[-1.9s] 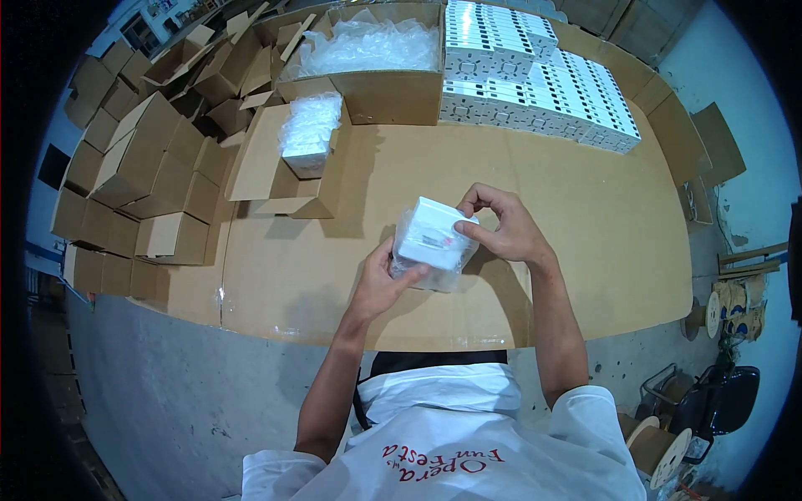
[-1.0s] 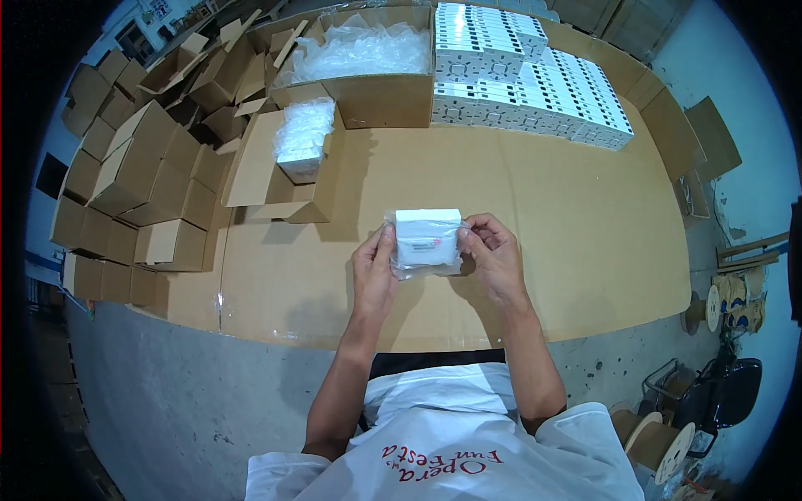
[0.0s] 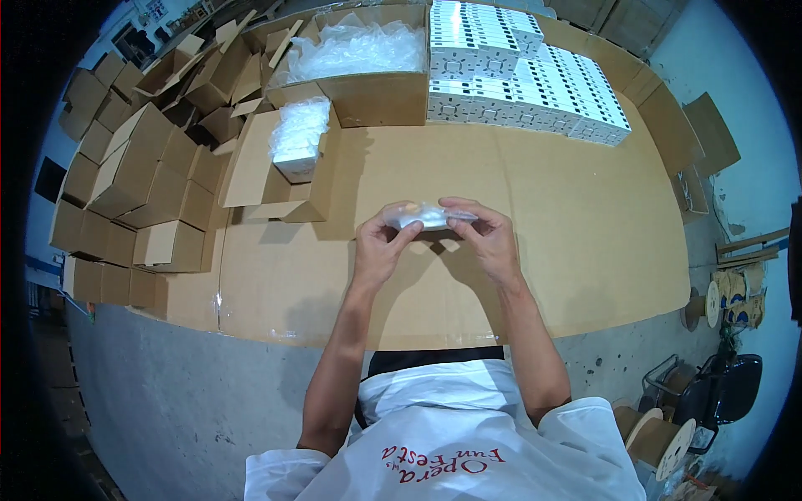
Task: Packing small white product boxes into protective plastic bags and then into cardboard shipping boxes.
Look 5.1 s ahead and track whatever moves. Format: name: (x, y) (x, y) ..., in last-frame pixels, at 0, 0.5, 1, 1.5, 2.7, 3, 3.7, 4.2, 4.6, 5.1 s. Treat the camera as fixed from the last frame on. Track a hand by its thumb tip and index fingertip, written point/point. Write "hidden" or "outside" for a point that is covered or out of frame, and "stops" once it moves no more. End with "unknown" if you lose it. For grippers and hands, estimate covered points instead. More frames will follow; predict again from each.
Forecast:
small white product box: (430, 219) (430, 251) (427, 229) (435, 233) (305, 171) (300, 178) (301, 186) (290, 177) stops
clear plastic bag: (430, 217) (430, 254) (427, 227) (435, 235) (302, 173) (298, 178) (300, 184) (289, 174) stops
left hand: (418, 226)/(416, 210) (410, 266)/(418, 257) (392, 209)/(409, 218) (411, 239)/(412, 220) (345, 245)/(340, 230) (341, 240)/(338, 228) (350, 235)/(346, 223) (389, 203)/(386, 189) (432, 168)/(431, 161) (429, 159)/(427, 152)
right hand: (451, 225)/(447, 206) (456, 272)/(445, 266) (449, 227)/(437, 215) (447, 236)/(446, 219) (263, 169)/(260, 153) (265, 174)/(260, 160) (274, 175)/(272, 164) (449, 29)/(449, 18) (554, 19)/(554, 5) (549, 24)/(549, 12)

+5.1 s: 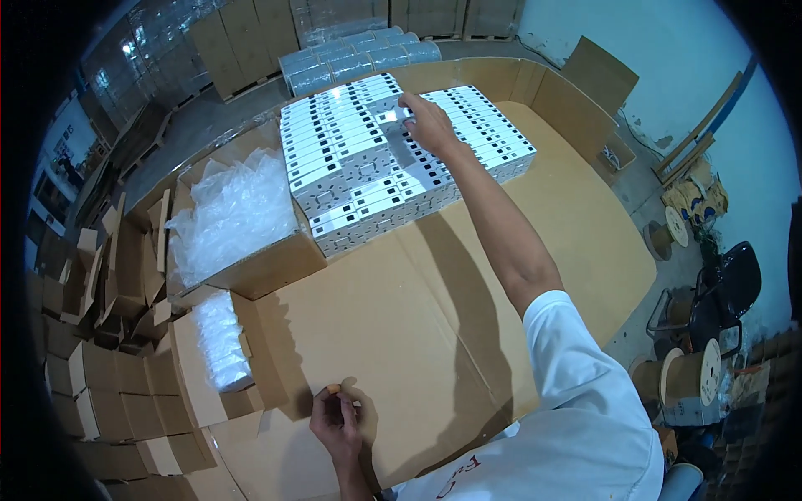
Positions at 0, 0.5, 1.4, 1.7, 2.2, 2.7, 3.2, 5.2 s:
small white product box: (395, 118) (441, 175) (365, 370) (371, 362) stops
left hand: (344, 397)/(339, 388) (341, 423)/(333, 412) (341, 438)/(338, 419) (354, 429)/(326, 410) (354, 423)/(338, 405) (358, 423)/(334, 402) (347, 430)/(319, 411) (316, 491)/(292, 482)
right hand: (408, 123)/(404, 106) (448, 202)/(447, 180) (393, 443)/(384, 440) (390, 413)/(394, 404) (388, 408)/(390, 399) (382, 414)/(388, 398) (376, 416)/(381, 399) (384, 487)/(383, 475)

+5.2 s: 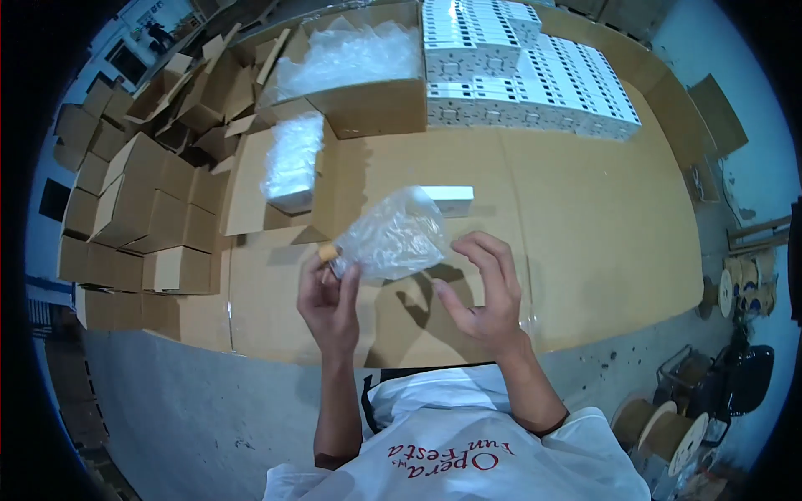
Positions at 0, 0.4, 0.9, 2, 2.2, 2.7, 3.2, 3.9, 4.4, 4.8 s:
small white product box: (449, 200) (449, 200) (449, 200) (449, 200) (449, 200) (449, 200) (451, 194) (432, 233) (422, 251) (416, 252)
clear plastic bag: (392, 237) (429, 320) (423, 346) (441, 372) (422, 345) (411, 309) (410, 300) (407, 306) (409, 322) (416, 316)
left hand: (351, 271)/(329, 248) (397, 342)/(390, 335) (394, 363)/(385, 357) (423, 353)/(420, 330) (430, 353)/(392, 297) (416, 334)/(402, 300) (413, 321)/(398, 286) (410, 324)/(396, 287) (409, 316)/(400, 289) (402, 300)/(401, 284)
right hand: (441, 283)/(458, 248) (457, 333)/(466, 322) (462, 357)/(465, 354) (465, 347)/(467, 339) (457, 341)/(460, 332) (465, 256)/(462, 230) (462, 240)/(464, 226) (450, 279)/(458, 265) (436, 295)/(441, 279) (446, 294)/(453, 268)

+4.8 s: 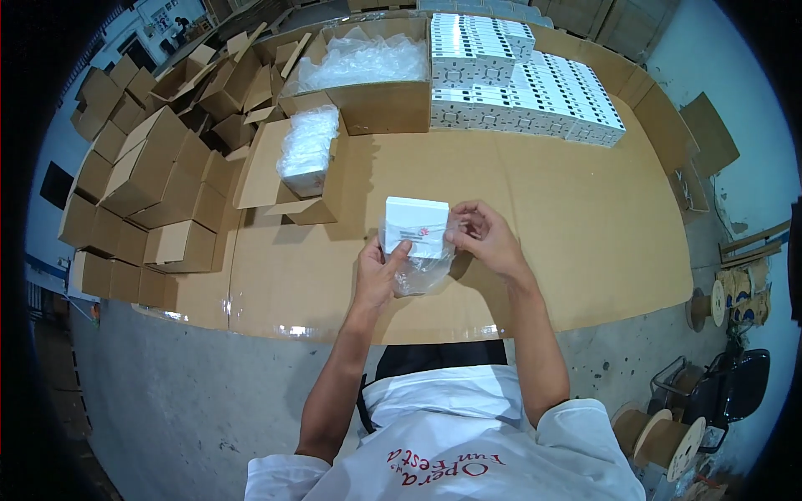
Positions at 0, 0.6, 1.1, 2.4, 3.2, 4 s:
small white product box: (416, 228) (424, 229) (437, 233) (437, 253) (435, 237) (312, 170)
clear plastic bag: (419, 257) (423, 255) (439, 234) (437, 256) (435, 239) (317, 171)
left hand: (407, 242)/(405, 231) (385, 223)/(394, 207) (380, 217)/(391, 193) (417, 258)/(424, 252) (416, 235)/(417, 215) (366, 257)/(361, 243)
right hand: (447, 231)/(453, 211) (459, 224)/(459, 222) (473, 209)/(472, 206) (464, 263)/(458, 255) (455, 238)/(452, 222) (301, 170)/(302, 162)

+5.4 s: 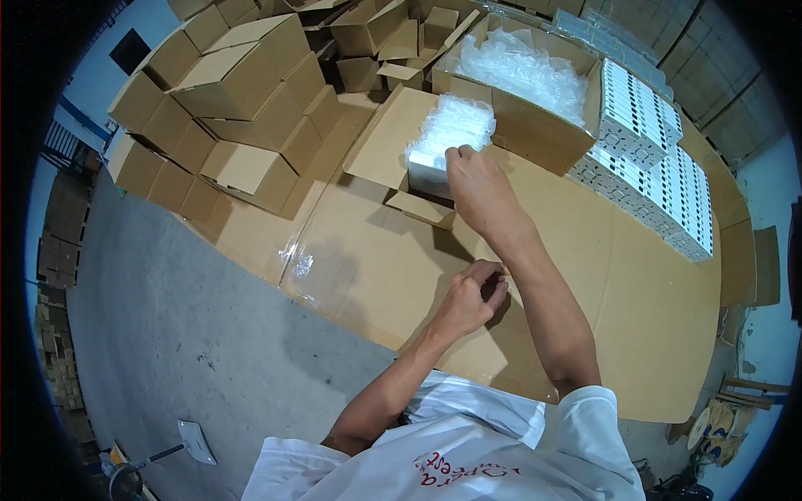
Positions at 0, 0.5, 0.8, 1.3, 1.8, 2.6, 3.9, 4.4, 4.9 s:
small white product box: hidden hidden hidden hidden (683, 117) (619, 223) (576, 223) stops
left hand: (502, 282)/(500, 271) (509, 280)/(509, 268) (535, 263)/(536, 252) (583, 243)/(582, 236) (583, 234)/(581, 227) (593, 228)/(591, 213) (580, 229)/(582, 205) (578, 233)/(578, 199) (627, 144)/(622, 126)
right hand: (463, 180)/(454, 168) (460, 178)/(462, 166) (591, 143)/(596, 127) (703, 130)/(706, 115) (696, 128)/(699, 115) (654, 236)/(657, 219) (608, 242)/(615, 229) (603, 244)/(613, 228) (605, 244)/(622, 222)

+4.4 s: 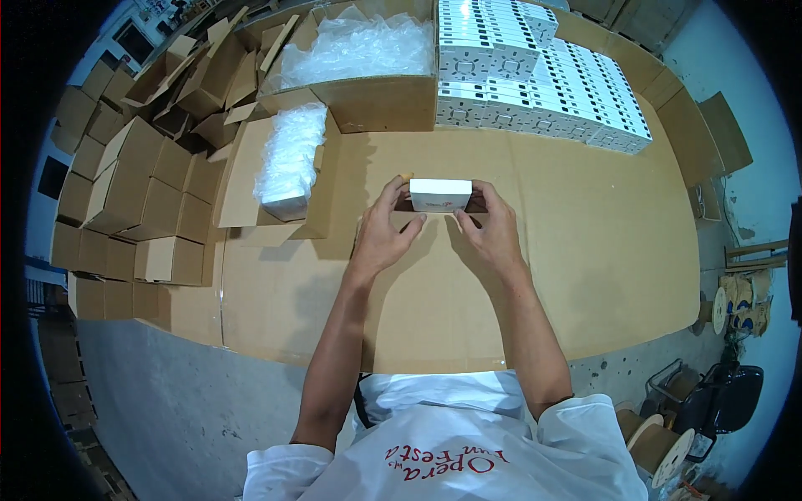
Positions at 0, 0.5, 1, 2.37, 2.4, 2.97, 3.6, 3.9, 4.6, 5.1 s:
clear plastic bag: hidden hidden hidden (381, 194) (387, 206) (377, 126) (327, 36) outside (387, 240) (431, 318)
left hand: (419, 214)/(405, 177) (389, 95)/(383, 77) (347, 49)/(354, 23) (328, 218)/(325, 183) (335, 229)/(333, 195) (325, 136)/(328, 121) (304, 23)/(298, 33) outside/(290, 11) (358, 208)/(371, 228) (414, 315)/(393, 283)
right hand: (460, 211)/(466, 188) (453, 214)/(469, 178) (459, 204)/(480, 151) (468, 248)/(497, 173) (463, 250)/(490, 175) (464, 227)/(461, 192) (476, 218)/(470, 188) unknown

